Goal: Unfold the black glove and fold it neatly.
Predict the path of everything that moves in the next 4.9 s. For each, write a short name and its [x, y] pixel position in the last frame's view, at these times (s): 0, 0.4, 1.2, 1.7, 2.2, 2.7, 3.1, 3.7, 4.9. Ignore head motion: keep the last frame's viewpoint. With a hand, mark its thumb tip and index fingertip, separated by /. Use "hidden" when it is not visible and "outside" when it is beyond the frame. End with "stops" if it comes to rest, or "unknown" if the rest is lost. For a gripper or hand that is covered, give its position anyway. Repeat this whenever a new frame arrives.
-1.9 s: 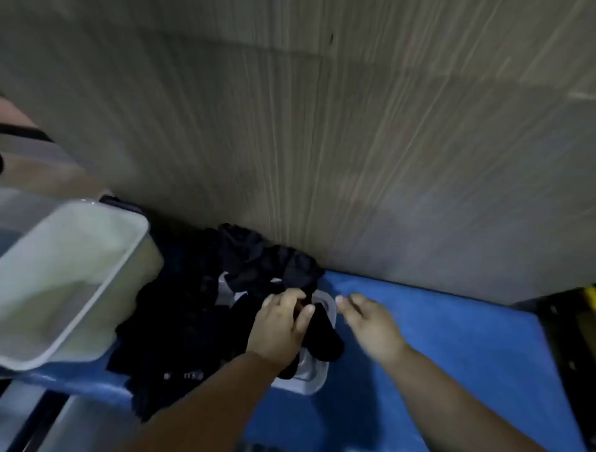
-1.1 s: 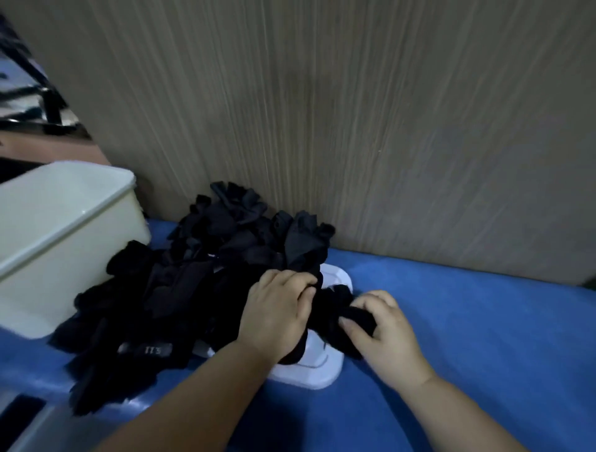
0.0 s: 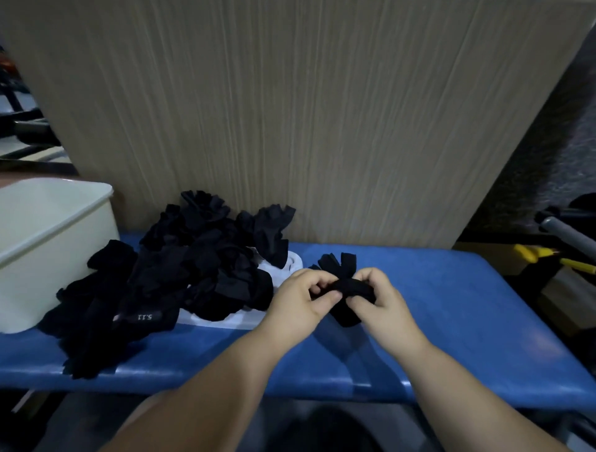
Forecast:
black fingerless glove: [342, 290] [345, 279] [351, 291] [349, 282] [344, 279] [359, 274] [355, 276] [368, 268] [350, 282]
left hand: [337, 294]/[342, 286] [339, 278]/[340, 275] [346, 285]/[340, 287] [339, 278]/[328, 280] [336, 274]/[320, 282] [349, 285]/[339, 287] [345, 283]/[328, 288] [331, 269]/[340, 280] [330, 274]/[331, 266]
right hand: [349, 299]/[350, 293] [349, 292]/[343, 276] [347, 291]/[359, 290] [353, 291]/[359, 282] [347, 309]/[348, 282] [365, 281]/[379, 282] [363, 276]/[377, 278] [378, 280]/[371, 257] [357, 305]/[358, 286]

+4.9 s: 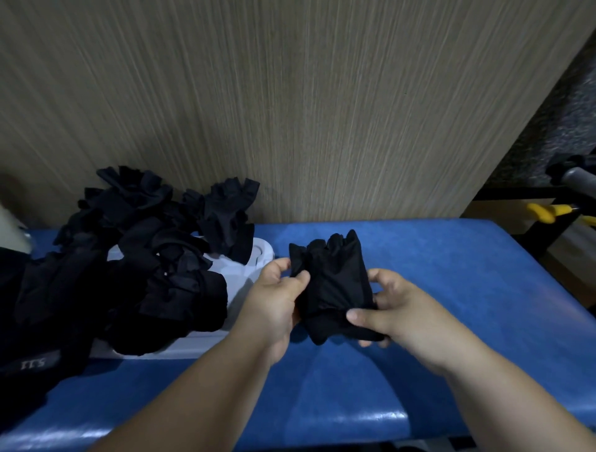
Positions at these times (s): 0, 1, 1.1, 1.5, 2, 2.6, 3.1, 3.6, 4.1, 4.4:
black fingerless glove: [333, 287] [344, 318] [346, 319] [361, 319] [481, 313] [467, 306] [475, 310] stops
black fingerless glove: [195, 300] [195, 300] [195, 300] [195, 300] [195, 300] [195, 300] [192, 297] [216, 300] [313, 296] [342, 299]
left hand: [307, 271]/[309, 258] [340, 320]/[338, 281] [339, 320]/[338, 281] [343, 321]/[340, 282] [450, 316]/[438, 279] [398, 311]/[382, 270] [212, 319]/[209, 297] [235, 317]/[218, 300] [302, 309]/[319, 296] [326, 303]/[347, 301]
right hand: [345, 316]/[346, 287] [348, 315]/[350, 274] [350, 312]/[359, 271] [364, 298]/[373, 304] [477, 292]/[483, 265] [454, 275]/[439, 263] [272, 305]/[257, 302] [249, 318]/[228, 301] [330, 292]/[339, 286] [366, 325]/[352, 298]

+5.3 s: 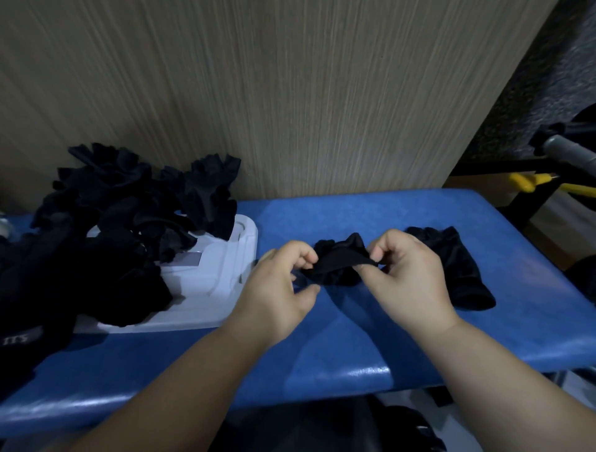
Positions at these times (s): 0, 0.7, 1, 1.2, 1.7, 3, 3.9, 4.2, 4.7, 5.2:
black fingerless glove: [456, 267] [456, 267] [456, 267] [456, 267] [456, 267] [456, 267] [439, 266] [410, 275] [346, 275] [339, 279]
black fingerless glove: [337, 261] [331, 260] [345, 258] [343, 262] [323, 270] [329, 288] [342, 280] [342, 280] [342, 280] [331, 312]
left hand: [320, 284]/[318, 266] [303, 263]/[290, 269] [318, 271]/[304, 281] [313, 275]/[301, 280] [303, 254]/[301, 263] [325, 280]/[330, 249] [335, 274]/[335, 247] [350, 294]/[357, 265] [324, 268]/[327, 279] [323, 254]/[291, 285]
right hand: [357, 264]/[376, 264] [330, 279]/[349, 252] [358, 261]/[375, 256] [358, 265]/[364, 254] [351, 290]/[327, 254] [334, 288]/[328, 252] [441, 267]/[470, 257] [406, 273]/[416, 262] [391, 231]/[365, 245] [350, 270]/[358, 253]

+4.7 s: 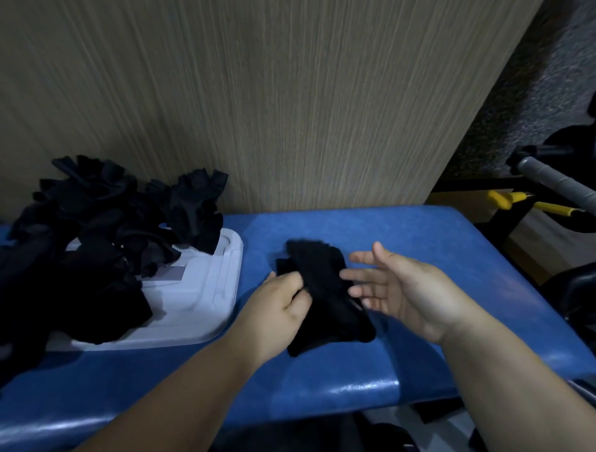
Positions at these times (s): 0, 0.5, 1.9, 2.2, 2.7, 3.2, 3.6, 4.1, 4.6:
black fingerless glove: [326, 291] [319, 295] [312, 296] [318, 298] [315, 299] [315, 298] [318, 298] [323, 287] [321, 294]
black fingerless glove: [305, 322] [313, 328] [316, 335] [319, 337] [320, 342] [317, 338] [320, 329] [325, 272] hidden
left hand: [307, 284]/[310, 294] [306, 270]/[274, 301] [290, 280]/[275, 298] [305, 275]/[314, 253] [307, 306]/[304, 268] [276, 318]/[316, 296] [298, 333]/[318, 306] [300, 281]/[305, 283] [303, 288]/[282, 245]
right hand: [371, 248]/[347, 261] [332, 285]/[341, 269] [330, 291]/[333, 285] [337, 270]/[322, 260] [333, 298]/[323, 271] [370, 308]/[345, 295] [357, 328]/[333, 301] [335, 308]/[339, 291] [337, 283]/[344, 291]

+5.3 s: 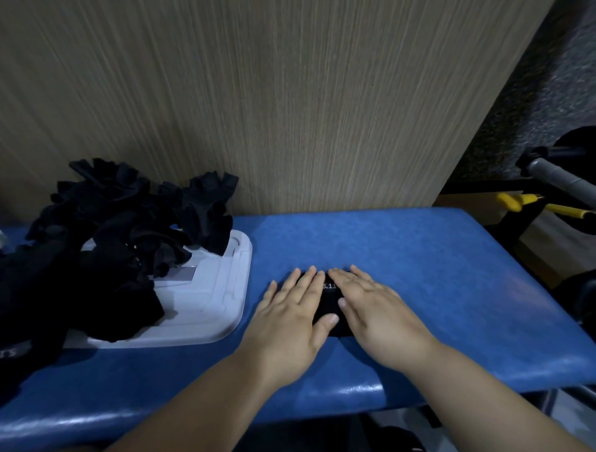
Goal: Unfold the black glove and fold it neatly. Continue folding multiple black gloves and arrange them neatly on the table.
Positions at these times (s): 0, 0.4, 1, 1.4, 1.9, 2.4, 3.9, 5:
black fingerless glove: [332, 303] [323, 302] [338, 305] [388, 267] [447, 261] [433, 268] [422, 212] [427, 213]
left hand: [333, 308]/[321, 264] [321, 316]/[300, 265] [329, 300]/[304, 271] [375, 268]/[346, 237] [432, 263]/[407, 227] [421, 269]/[406, 229] [421, 216]/[409, 200] [192, 243]/[179, 227]
right hand: [341, 294]/[328, 264] [338, 292]/[330, 262] [335, 310]/[356, 304] [399, 258]/[398, 254] [456, 257]/[474, 241] [443, 265]/[459, 243] [436, 210]/[438, 200] [217, 218]/[224, 218]

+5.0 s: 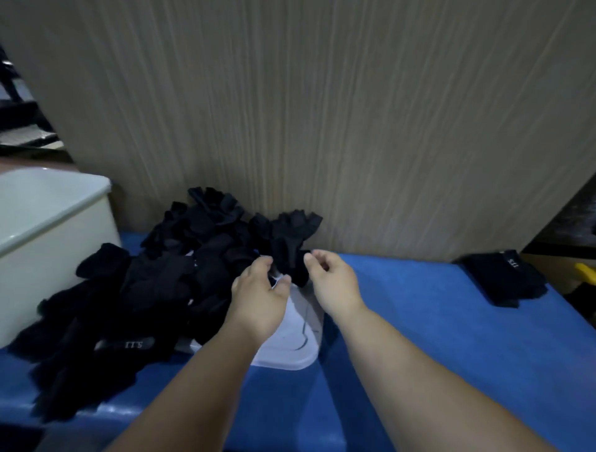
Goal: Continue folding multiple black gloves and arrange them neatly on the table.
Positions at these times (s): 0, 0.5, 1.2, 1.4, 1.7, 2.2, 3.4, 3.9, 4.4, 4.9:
black fingerless glove: [294, 244] [306, 257] [403, 346] [410, 347] [415, 347] [406, 361] [429, 365] [528, 370] [532, 367] [533, 371]
left hand: [285, 273]/[271, 257] [296, 258]/[280, 246] [393, 336]/[394, 319] [403, 337]/[381, 283] [403, 329]/[403, 306] [390, 346]/[388, 308] [410, 377]/[407, 334] [502, 376]/[493, 338] [482, 358]/[467, 312] [261, 331]/[254, 316]
right hand: [306, 253]/[308, 253] [307, 254]/[324, 270] [414, 321]/[399, 319] [426, 322]/[399, 319] [427, 324]/[413, 322] [414, 356]/[418, 335] [431, 341]/[439, 350] [541, 350]/[533, 321] [509, 329]/[500, 313] [338, 339]/[330, 338]

